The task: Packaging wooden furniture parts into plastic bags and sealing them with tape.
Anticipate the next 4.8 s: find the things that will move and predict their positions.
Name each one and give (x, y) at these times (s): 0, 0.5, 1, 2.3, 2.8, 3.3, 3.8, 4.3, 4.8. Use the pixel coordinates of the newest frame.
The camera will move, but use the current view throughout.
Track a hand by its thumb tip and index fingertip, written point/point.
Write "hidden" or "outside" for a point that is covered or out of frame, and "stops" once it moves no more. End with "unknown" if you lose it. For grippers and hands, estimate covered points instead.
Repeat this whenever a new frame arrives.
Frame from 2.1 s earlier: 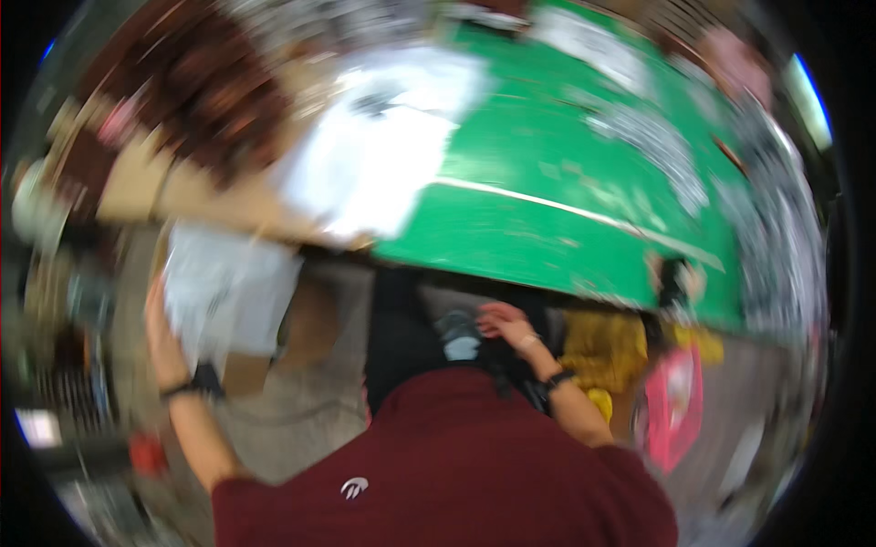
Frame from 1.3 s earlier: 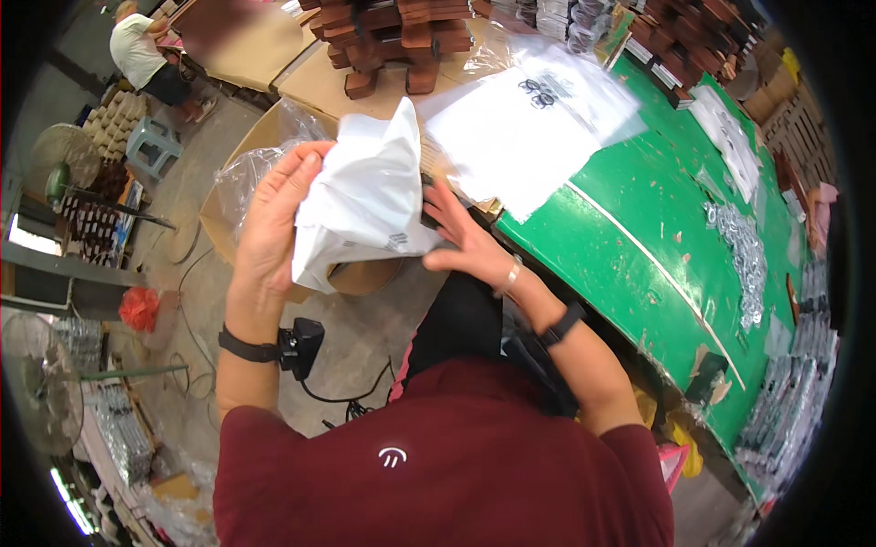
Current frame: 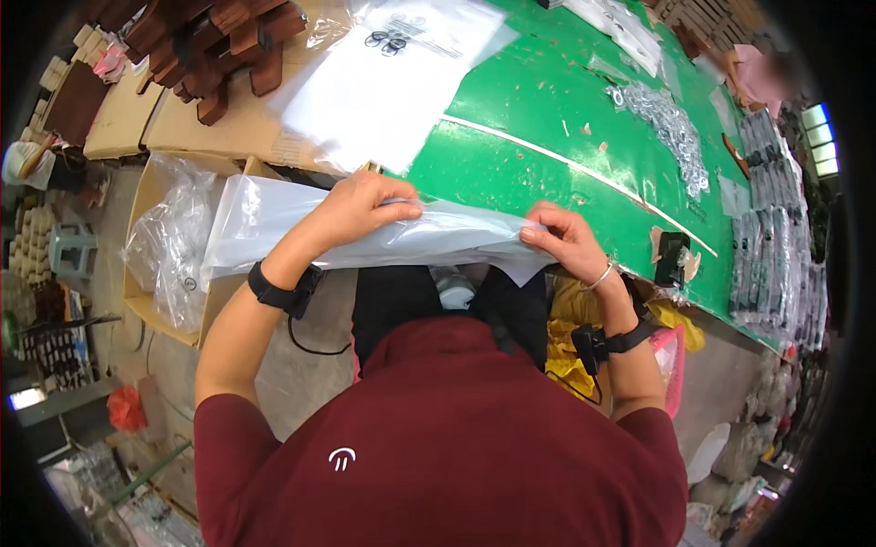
long translucent plastic bag: (335, 230) (312, 264) (266, 261) (273, 247) (262, 234) stops
small square plastic sheet: (500, 243) (484, 274) (488, 235) (503, 185) (504, 196) (510, 191) (524, 179) (530, 188) (516, 168)
left hand: (417, 209)/(404, 210) (367, 256)/(371, 258) (393, 292)/(398, 230) (218, 243)/(217, 239) (475, 224)/(471, 111) (492, 155)/(509, 124) (490, 236)/(520, 196) (519, 157)/(517, 127) (488, 116)/(495, 83)
right hand: (522, 235)/(525, 240) (512, 264)/(514, 268) (516, 233)/(525, 232) (572, 149)/(566, 144) (547, 172)/(536, 165) (573, 155)/(563, 150) (582, 138)/(577, 141) (578, 134)/(576, 130) (563, 110)/(564, 111)

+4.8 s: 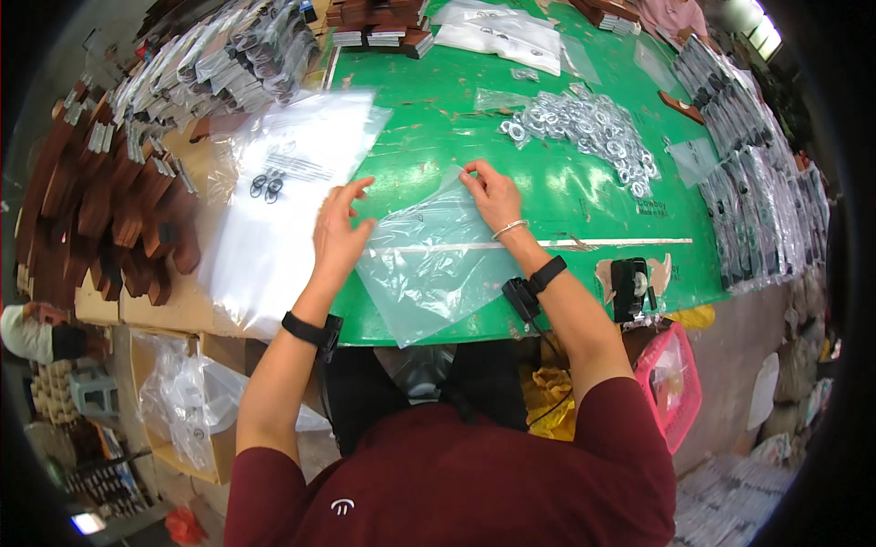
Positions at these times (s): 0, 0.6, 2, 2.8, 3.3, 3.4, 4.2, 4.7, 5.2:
small square plastic sheet: (435, 257) (435, 253) (430, 248) (417, 245) (418, 242) (444, 251) (431, 265) stops
brown wooden furniture leg: hidden hidden hidden hidden hidden hidden (50, 190) (51, 188) (80, 295)
brown wooden furniture leg: hidden hidden hidden hidden hidden hidden (45, 186) (48, 181) (80, 280)
wooden furniture leg with white label: hidden hidden hidden hidden hidden hidden (38, 180) (39, 180) (53, 300)
left hand: (380, 228)/(376, 189) (438, 319)/(424, 259) (418, 295)/(407, 241) (397, 294)/(393, 242) (405, 295)/(387, 236) (421, 300)/(400, 240) (118, 265)/(131, 241) (175, 323)/(184, 302) (105, 354)/(125, 244)
right hand: (463, 176)/(467, 174) (426, 254)/(417, 227) (683, 372)/(696, 359) (569, 352)/(573, 348) (571, 341)/(568, 329) (522, 322)/(520, 299) (144, 82)/(166, 63) (93, 70)/(109, 78) (215, 129)/(221, 93)

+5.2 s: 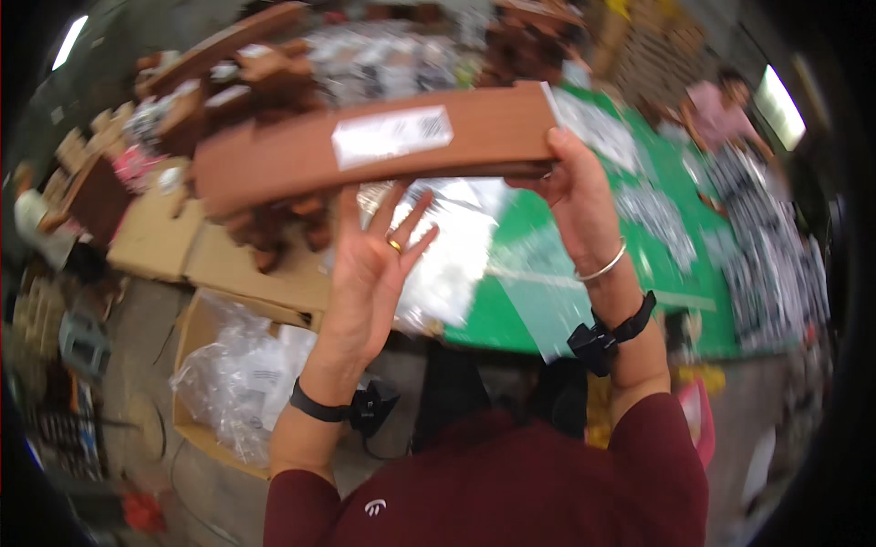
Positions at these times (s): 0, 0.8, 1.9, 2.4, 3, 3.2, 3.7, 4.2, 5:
small square plastic sheet: (545, 290) (545, 290) (567, 271) (574, 274) (590, 264) (590, 264) (611, 266) (582, 303) (582, 303)
brown wooden furniture leg: (383, 167) (575, 266) (556, 312) (575, 302) stops
brown wooden furniture leg: (381, 156) (580, 260) (550, 301) (600, 248) (561, 305) (577, 292) stops
wooden furniture leg with white label: (376, 139) (580, 254) (545, 292) (591, 239) (549, 302) (580, 249) (631, 238) (549, 293) (592, 287)
left hand: (364, 246)/(374, 168) (542, 371)/(564, 325) (536, 345)/(535, 344) (554, 287)/(548, 283) (433, 222)/(429, 215) (500, 240)/(490, 224) (556, 268)/(552, 263) (532, 359)/(540, 356) (352, 313)/(346, 301)
right hand: (556, 135)/(525, 111) (594, 308)/(608, 263) (576, 317)/(560, 281) (613, 292)/(606, 244) (572, 324)/(567, 281) (595, 301)/(604, 251) (622, 297)/(637, 263) (563, 324)/(564, 277) (399, 285)/(400, 260)

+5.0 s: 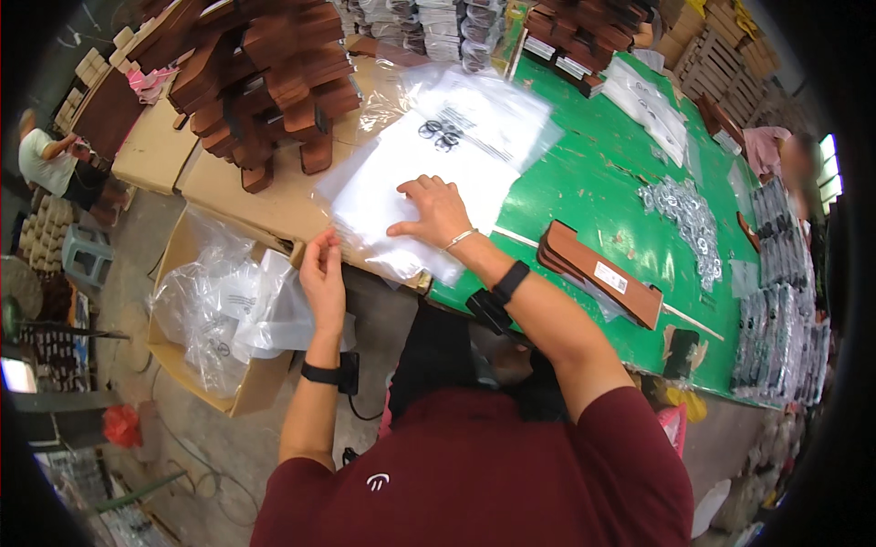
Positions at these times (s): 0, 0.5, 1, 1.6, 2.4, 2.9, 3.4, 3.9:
large clear printed plastic bag: (431, 171) (424, 173) (412, 176) (429, 179) (325, 14) (404, 201) (404, 212) (428, 233)
stack of clear plastic bags: (438, 167) (438, 167) (438, 167) (438, 167) (430, 172) (455, 174) (501, 202) (501, 202)
left hand: (335, 247)/(332, 233) (333, 248)/(332, 234) (402, 235)/(402, 212) (420, 185)/(419, 140) outside (364, 219)/(381, 184) (406, 232)/(400, 227) (388, 272)/(398, 258)
right hand: (393, 224)/(399, 196) (387, 224)/(393, 219) (426, 138)/(421, 141) (462, 158)/(461, 155) (437, 174)/(452, 152) (513, 155)/(505, 147) (472, 231)/(488, 201) (567, 257)/(586, 219)

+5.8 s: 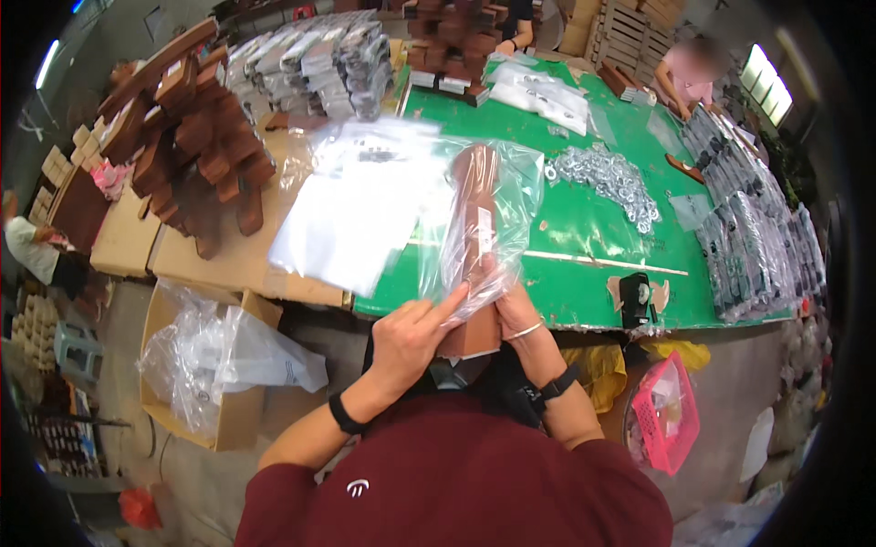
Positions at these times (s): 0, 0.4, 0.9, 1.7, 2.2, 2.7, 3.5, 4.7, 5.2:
brown wooden furniture leg: (468, 260) (439, 246) (462, 242) (448, 265) (444, 273) (388, 257) (372, 258) (460, 247) (459, 249)
brown wooden furniture leg: (472, 257) (433, 244) (462, 239) (448, 262) (443, 269) (388, 254) (370, 259) (459, 250) (459, 252)
wooden furniture leg with white label: (478, 253) (424, 241) (462, 238) (448, 260) (441, 268) (387, 253) (367, 261) (458, 252) (459, 254)
large clear printed plastic bag: (486, 226) (453, 234) (482, 214) (459, 229) (468, 252) (439, 246) (417, 253) (480, 274) (471, 284)
left hand: (455, 325)/(461, 290) (529, 347)/(543, 333) (373, 226)/(373, 215) (407, 229)/(397, 202) (444, 260)/(438, 233) (354, 205)/(367, 200) (340, 224)/(346, 205) (359, 275)/(379, 263) (475, 305)/(496, 286)
right hand: (484, 256)/(466, 252) (436, 281)/(438, 252) (458, 270)/(471, 229) (451, 303)/(461, 248) (454, 306)/(461, 251) (541, 256)/(526, 228) (486, 290)/(482, 232) (528, 297)/(516, 285) (535, 258)/(533, 246)

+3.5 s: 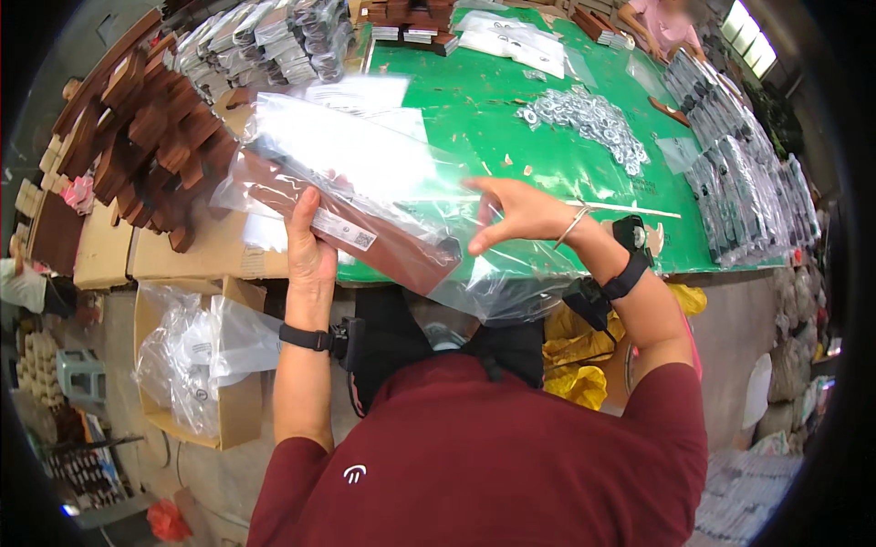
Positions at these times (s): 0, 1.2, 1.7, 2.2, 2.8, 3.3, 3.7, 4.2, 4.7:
brown wooden furniture leg: (349, 223) (442, 201) (442, 203) (428, 207) (434, 205) stops
brown wooden furniture leg: (348, 224) (442, 204) (442, 206) (427, 210) (434, 208) stops
wooden furniture leg with white label: (345, 227) (441, 207) (442, 209) (427, 213) stops
large clear printed plastic bag: (397, 212) (466, 228) (458, 239) (456, 239) (467, 243) (469, 244) (474, 233) (485, 236) (465, 237)
small packet of metal washers: hidden hidden hidden (527, 116) (532, 117) (579, 162) (589, 245) (620, 215) hidden
left hand: (311, 192)/(316, 171) (339, 244)/(359, 228) (464, 261)/(485, 239) (468, 256)/(487, 231) (475, 273)/(499, 255) (472, 279)/(493, 256) (522, 227)/(543, 204) (558, 218)/(569, 214) (568, 221)/(579, 219)
right hand: (475, 243)/(464, 184) (519, 248)/(505, 236) (522, 206)/(518, 194) (499, 231)/(505, 217) (523, 135)/(526, 110) (573, 153)/(563, 161) (577, 247)/(580, 240) (596, 215)/(587, 217) (532, 222)/(519, 216)

